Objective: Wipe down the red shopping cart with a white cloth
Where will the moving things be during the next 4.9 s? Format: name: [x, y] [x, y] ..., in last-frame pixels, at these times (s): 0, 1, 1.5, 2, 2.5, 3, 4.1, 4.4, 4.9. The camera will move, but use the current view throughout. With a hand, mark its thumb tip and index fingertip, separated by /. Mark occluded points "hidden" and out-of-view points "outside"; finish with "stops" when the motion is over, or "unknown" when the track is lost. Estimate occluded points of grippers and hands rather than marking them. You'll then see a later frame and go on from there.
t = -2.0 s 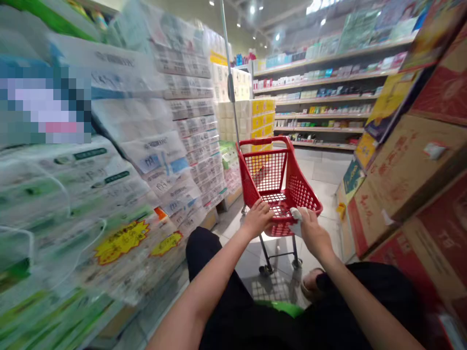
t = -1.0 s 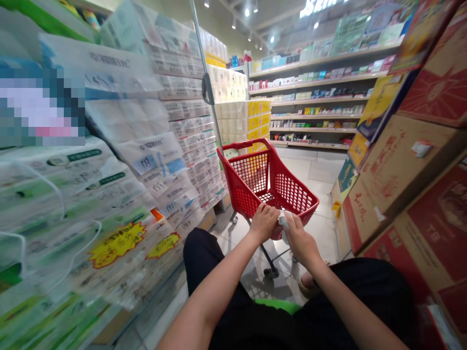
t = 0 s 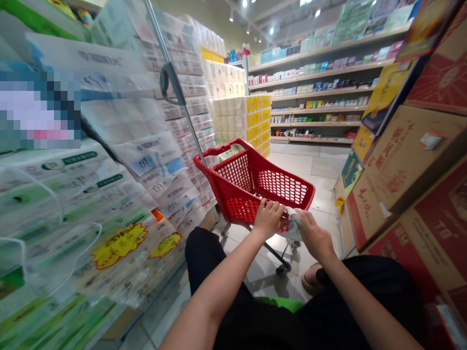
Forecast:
white cloth: [293, 225] [297, 212] [285, 204] [310, 213] [283, 209] [285, 207] [282, 205] [251, 196] [264, 206]
left hand: [288, 220]/[285, 208] [269, 212]/[276, 194] [275, 214]/[277, 195] [272, 217]/[275, 194] [277, 217]/[284, 197] [282, 212]/[279, 198] [291, 211]/[293, 204] [249, 201]/[255, 196] [284, 218]/[285, 202]
right hand: [297, 225]/[294, 209] [306, 215]/[300, 199] [283, 212]/[284, 195] [318, 218]/[314, 200] [287, 211]/[295, 187] [300, 210]/[304, 210] [291, 214]/[294, 209] stops

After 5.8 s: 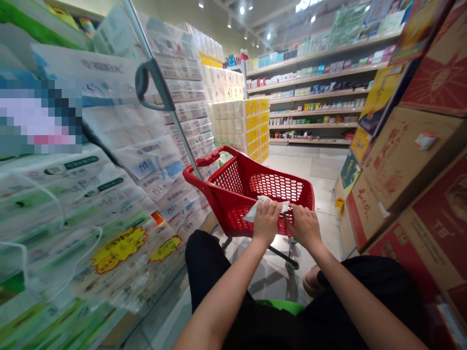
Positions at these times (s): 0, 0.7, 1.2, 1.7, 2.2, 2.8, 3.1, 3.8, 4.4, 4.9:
white cloth: [263, 207] [232, 193] [273, 210] [241, 202] [256, 201] [257, 205] [243, 198] [235, 196] [257, 217] [242, 201]
left hand: [278, 215]/[283, 204] [232, 202]/[239, 192] [286, 220]/[292, 208] [253, 211]/[259, 199] [250, 213]/[262, 201] [266, 217]/[275, 205] [245, 208]/[252, 198] [245, 203]/[252, 196] [270, 231]/[278, 223] [244, 211]/[252, 204]
right hand: [288, 217]/[290, 206] [291, 217]/[295, 200] [289, 218]/[292, 201] [281, 214]/[284, 206] [278, 211]/[283, 214] [278, 210]/[279, 211] [278, 210]/[283, 214] [282, 237]/[284, 225] [275, 228]/[276, 223] [279, 225]/[281, 221]

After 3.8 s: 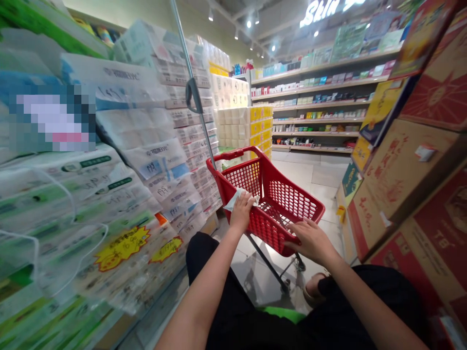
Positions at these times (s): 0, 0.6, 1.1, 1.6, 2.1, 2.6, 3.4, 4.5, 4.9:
red shopping cart: [263, 201] [265, 197] [263, 196] [263, 196] [263, 193] [262, 195] [259, 194] [262, 196] [269, 192]
white cloth: [239, 199] [260, 221] [246, 204] [249, 226] [250, 222] [242, 220] [245, 228] [239, 227] [254, 227]
left hand: [249, 206]/[256, 200] [273, 235]/[281, 228] [247, 214]/[256, 208] [259, 238]/[270, 227] [264, 233]/[276, 223] [265, 231]/[268, 229] [262, 232]/[262, 222] [257, 229]/[254, 226] [276, 232]/[274, 227]
right hand: [285, 241]/[287, 229] [278, 232]/[279, 227] [282, 230]/[284, 225] [287, 227]/[292, 227] [277, 227]/[281, 227] [278, 227]/[281, 227] [273, 228]/[277, 227] [273, 232]/[275, 227] [279, 229]/[275, 225]

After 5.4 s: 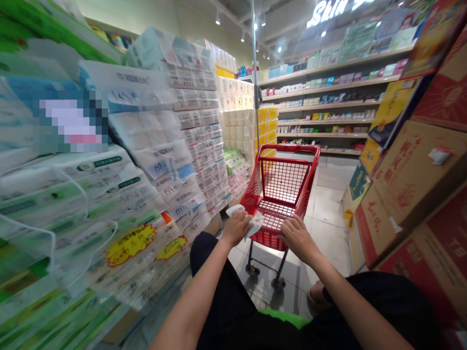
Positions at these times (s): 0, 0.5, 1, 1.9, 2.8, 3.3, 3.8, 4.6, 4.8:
white cloth: [247, 219] [259, 228] [242, 227] [245, 225] [245, 228] [263, 238] [271, 248] [289, 219] [284, 226]
left hand: [251, 224]/[252, 220] [280, 236]/[278, 229] [259, 230]/[258, 227] [251, 230]/[251, 226] [254, 233]/[255, 229] [279, 241]/[283, 229] [260, 229]/[264, 225] [258, 226]/[256, 233] [256, 222]/[255, 230]
right hand: [278, 234]/[282, 232] [284, 235]/[279, 229] [281, 237]/[281, 220] [279, 242]/[281, 226] [280, 242]/[281, 227] [285, 239]/[278, 217] [273, 243]/[271, 233] [295, 220]/[289, 216] [279, 235]/[281, 232]

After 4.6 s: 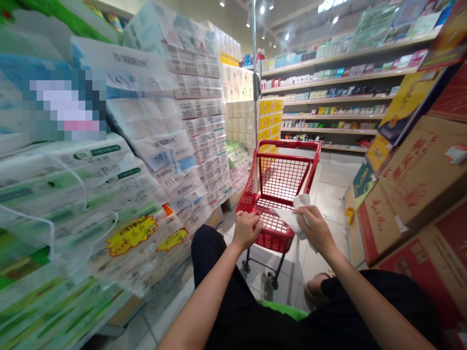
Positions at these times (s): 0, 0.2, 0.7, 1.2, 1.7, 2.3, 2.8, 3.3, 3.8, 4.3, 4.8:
red shopping cart: [278, 195] [276, 196] [275, 196] [273, 195] [275, 195] [275, 194] [276, 193] [289, 195] [302, 200] [308, 202] [307, 200]
white cloth: [294, 216] [289, 223] [286, 227] [289, 210] [276, 221] [280, 204] [289, 200] [288, 201] [312, 206] [285, 216] [345, 194]
left hand: [261, 221]/[259, 228] [260, 218]/[257, 225] [275, 230]/[276, 223] [269, 224]/[268, 231] [264, 225]/[263, 232] [265, 221]/[255, 225] [271, 222]/[265, 223] [268, 222]/[259, 222] stops
right hand: [300, 217]/[294, 212] [283, 232]/[285, 229] [283, 230]/[284, 231] [287, 207]/[289, 209] [275, 222]/[278, 222] [278, 201]/[280, 201] [287, 195]/[290, 197] [285, 199]/[289, 201] [312, 203]/[311, 202] [283, 216]/[281, 213] [343, 199]/[340, 192]

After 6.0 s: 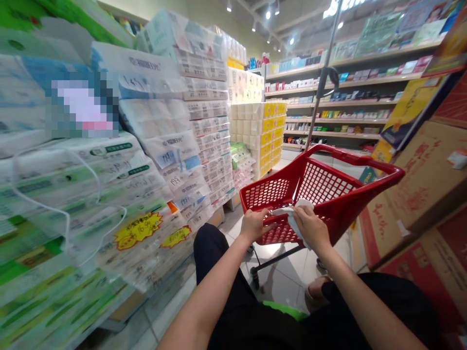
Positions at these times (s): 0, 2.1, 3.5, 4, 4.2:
red shopping cart: [312, 203] [286, 195] stops
white cloth: [297, 216] [306, 223] [293, 224] [299, 223] [301, 225]
left hand: [276, 225]/[268, 217] [278, 232]/[277, 226] [298, 238]/[296, 220] [302, 231]/[300, 220] [299, 230]/[301, 225]
right hand: [295, 215]/[291, 209] [308, 225]/[311, 227] [301, 225]/[295, 209] [304, 221]/[301, 206] [306, 225]/[309, 206]

